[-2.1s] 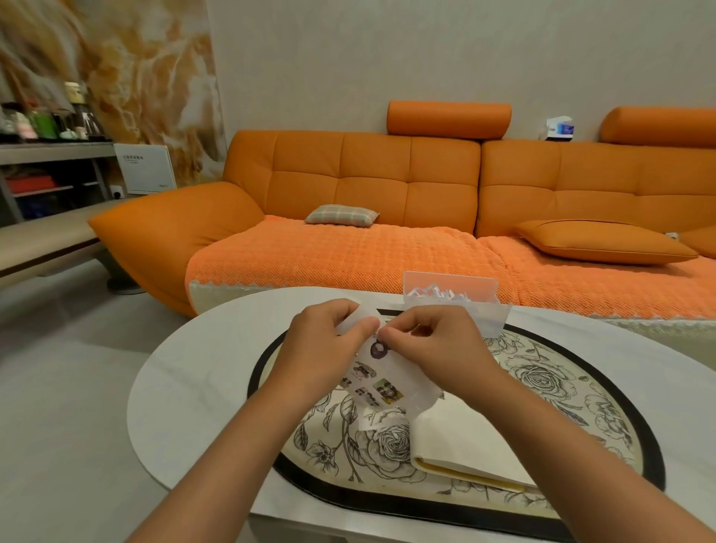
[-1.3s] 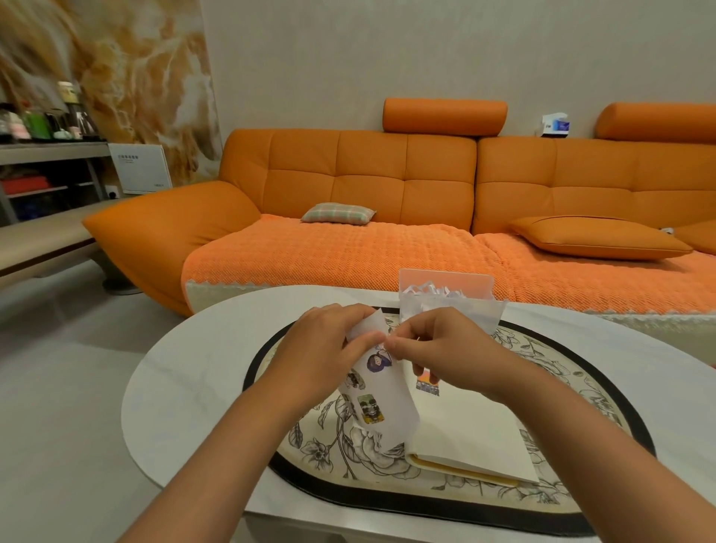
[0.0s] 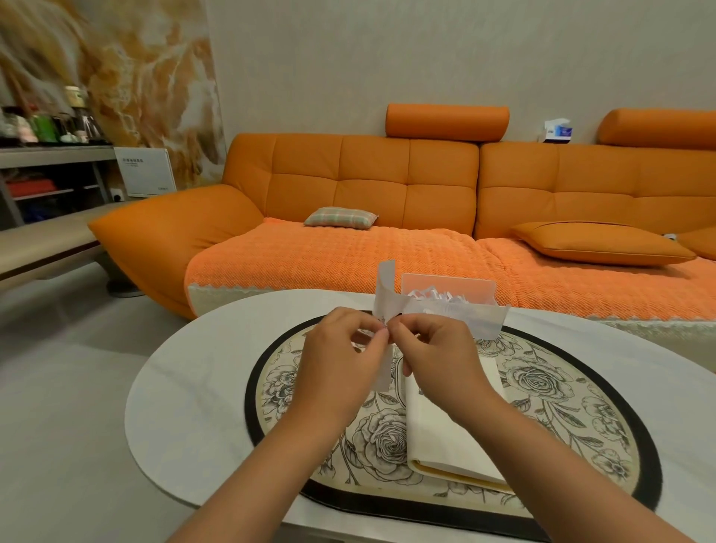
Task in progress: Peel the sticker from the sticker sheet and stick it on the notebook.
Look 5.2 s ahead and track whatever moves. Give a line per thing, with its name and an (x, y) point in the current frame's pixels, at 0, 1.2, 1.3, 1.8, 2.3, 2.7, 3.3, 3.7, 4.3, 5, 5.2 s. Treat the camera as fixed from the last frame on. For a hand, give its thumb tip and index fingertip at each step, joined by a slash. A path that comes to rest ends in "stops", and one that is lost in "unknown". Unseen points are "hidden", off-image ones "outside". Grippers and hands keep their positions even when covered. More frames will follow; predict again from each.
white sticker sheet: (386, 308) (381, 343) (381, 343) (392, 355) (393, 358) (390, 357) (385, 361) (375, 342) (347, 408) (325, 356) (328, 355)
left hand: (384, 328)/(388, 331) (376, 322)/(380, 328) (377, 323)/(382, 331) (376, 326)/(386, 333) (382, 332)/(385, 339) (376, 330)/(378, 329) (377, 333)/(379, 329) (359, 346)/(369, 346) (350, 378)/(348, 383) (327, 362)/(338, 358) (327, 362)/(334, 356)
right hand: (395, 322)/(381, 335) (387, 326)/(383, 339) (390, 326)/(385, 340) (389, 323)/(390, 349) (390, 322)/(392, 348) (388, 326)/(387, 338) (393, 330)/(389, 340) (386, 352)/(375, 304) (350, 399)/(352, 404) (339, 359)/(336, 360) (342, 350)/(334, 358)

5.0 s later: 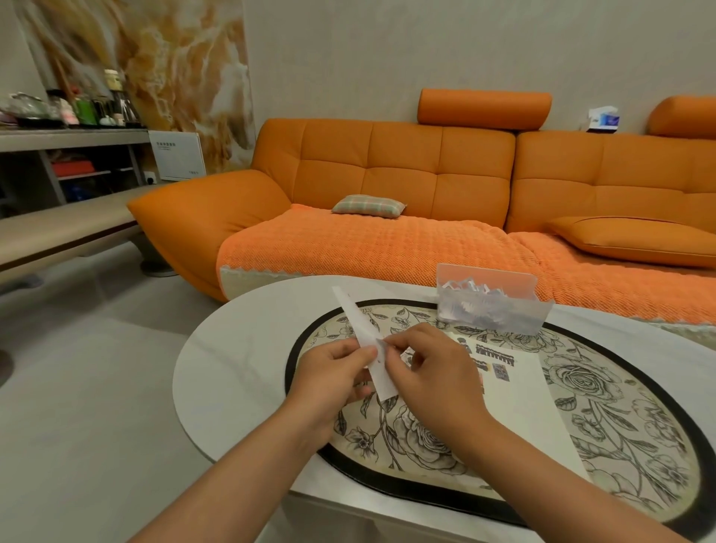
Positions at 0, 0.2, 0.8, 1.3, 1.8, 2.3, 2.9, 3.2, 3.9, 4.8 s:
white sticker sheet: (367, 341) (371, 341) (370, 336) (376, 334) (369, 337) (371, 339) (351, 350) (321, 364) stops
round purple sticker: hidden hidden hidden (400, 351) (396, 358) (391, 366) (401, 357) (418, 354) (467, 320) (525, 370)
left hand: (373, 347)/(383, 345) (372, 347)/(378, 343) (371, 346)/(379, 342) (374, 346)/(384, 341) (368, 348)/(376, 343) (364, 341)/(376, 339) (344, 350)/(317, 326) (420, 374)/(421, 345) (466, 327)/(463, 321) (521, 380)/(507, 353)
right hand: (385, 345)/(381, 347) (388, 336)/(381, 344) (383, 348)/(380, 341) (406, 341)/(399, 348) (398, 348)/(383, 343) (394, 355)/(391, 348) (411, 353)/(403, 344) (423, 354)/(404, 342) (477, 316)/(472, 331) (520, 362)/(542, 379)

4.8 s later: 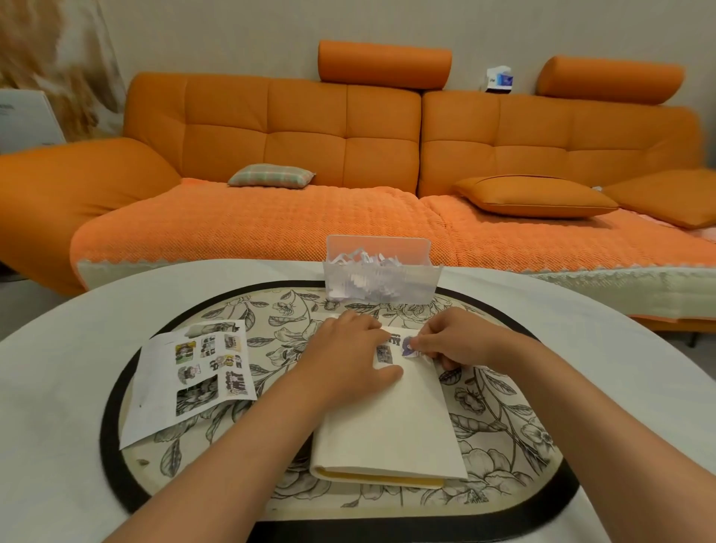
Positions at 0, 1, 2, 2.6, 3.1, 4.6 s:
white sticker sheet: (188, 378) (188, 378) (188, 378) (188, 378) (220, 358) (234, 334)
black lettering sticker: (236, 383) (236, 383) (236, 383) (236, 383) (236, 384) (218, 351)
left hand: (403, 361)/(393, 330) (400, 362)/(412, 346) (401, 364)/(406, 360) (402, 362)/(399, 321) (236, 395)/(243, 330) (173, 355)/(202, 358)
right hand: (403, 339)/(426, 356) (409, 354)/(410, 343) (427, 380)/(412, 354) (414, 367)/(405, 328) (253, 394)/(247, 353) (207, 370)/(204, 361)

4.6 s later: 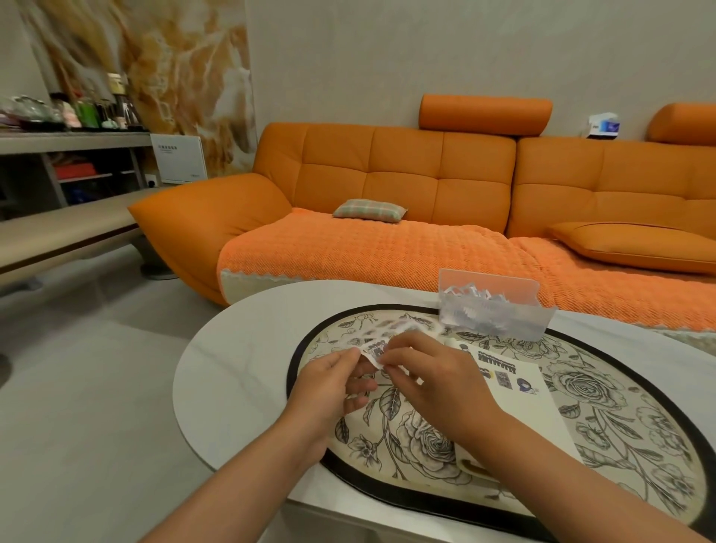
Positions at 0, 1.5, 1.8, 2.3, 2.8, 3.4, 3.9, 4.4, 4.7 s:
white sticker sheet: (383, 341) (378, 366) (363, 386) stops
black lettering sticker: (377, 352) (393, 381) (393, 404) (393, 389) (400, 372) (409, 349) (441, 346) (476, 363) (467, 334)
left hand: (357, 348)/(376, 354) (362, 334)/(377, 354) (383, 395)/(386, 355) (386, 411)/(387, 363) (379, 400)/(387, 366) (407, 345)/(408, 338) (442, 349)/(438, 337) (475, 357)/(478, 360) (480, 335)/(486, 336)
right hand: (386, 362)/(381, 356) (401, 367)/(394, 368) (384, 400)/(382, 392) (395, 384)/(399, 401) (391, 398)/(395, 402) (430, 356)/(398, 335) (457, 344)/(454, 351) (482, 361)/(489, 368) (487, 340)/(485, 344)

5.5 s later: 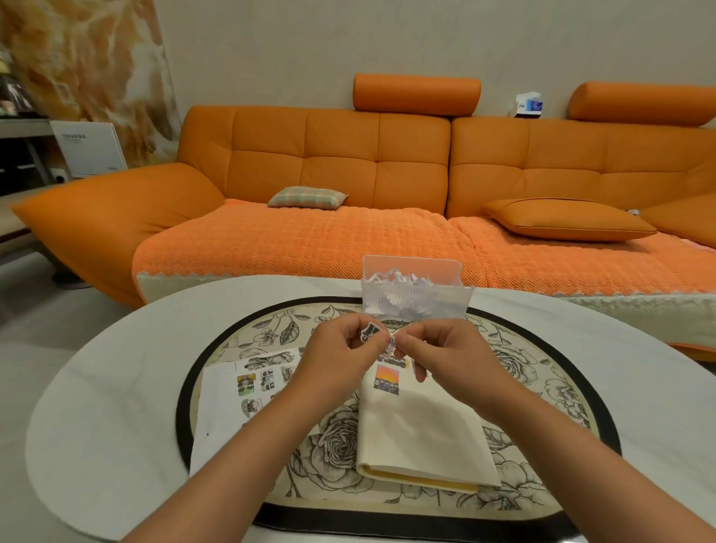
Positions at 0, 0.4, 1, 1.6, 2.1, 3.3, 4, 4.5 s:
black lettering sticker: (373, 333) (378, 338) (378, 334) (387, 337) (385, 318) (351, 307) (382, 324) (401, 342)
left hand: (387, 330)/(394, 333) (391, 337)/(395, 340) (389, 334)/(377, 313) (387, 334)/(389, 342) (390, 327)/(393, 340) (354, 305)/(354, 307) (372, 332)/(369, 317) (386, 342)/(393, 361)
right hand: (397, 333)/(391, 349) (398, 338)/(394, 356) (400, 331)/(397, 356) (394, 335)/(388, 342) (395, 326)/(390, 336) (398, 268)/(401, 263) (391, 314)/(393, 331) (409, 328)/(414, 348)

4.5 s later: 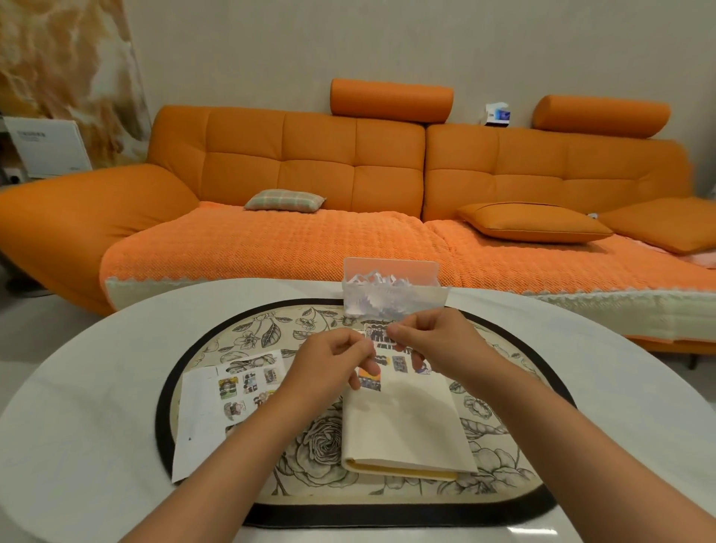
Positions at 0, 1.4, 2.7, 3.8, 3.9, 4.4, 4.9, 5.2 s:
white sticker sheet: (226, 401) (226, 401) (226, 401) (255, 406) (255, 408) (250, 423) (259, 391) (275, 383)
black lettering sticker: (383, 339) (400, 386) (400, 390) (397, 387) (397, 387) (397, 387) hidden hidden
left hand: (368, 340)/(374, 358) (396, 405)/(403, 384) (392, 402)/(397, 381) (255, 410)/(254, 364) (248, 406)/(255, 374) (242, 419)/(224, 355) (223, 374)/(217, 347) (226, 371)/(228, 355)
right hand: (389, 326)/(395, 345) (402, 379)/(410, 350) (412, 412)/(403, 382) (268, 407)/(263, 378) (266, 405)/(261, 384) (260, 411)/(260, 386) (279, 357)/(279, 316) (285, 341)/(282, 297)

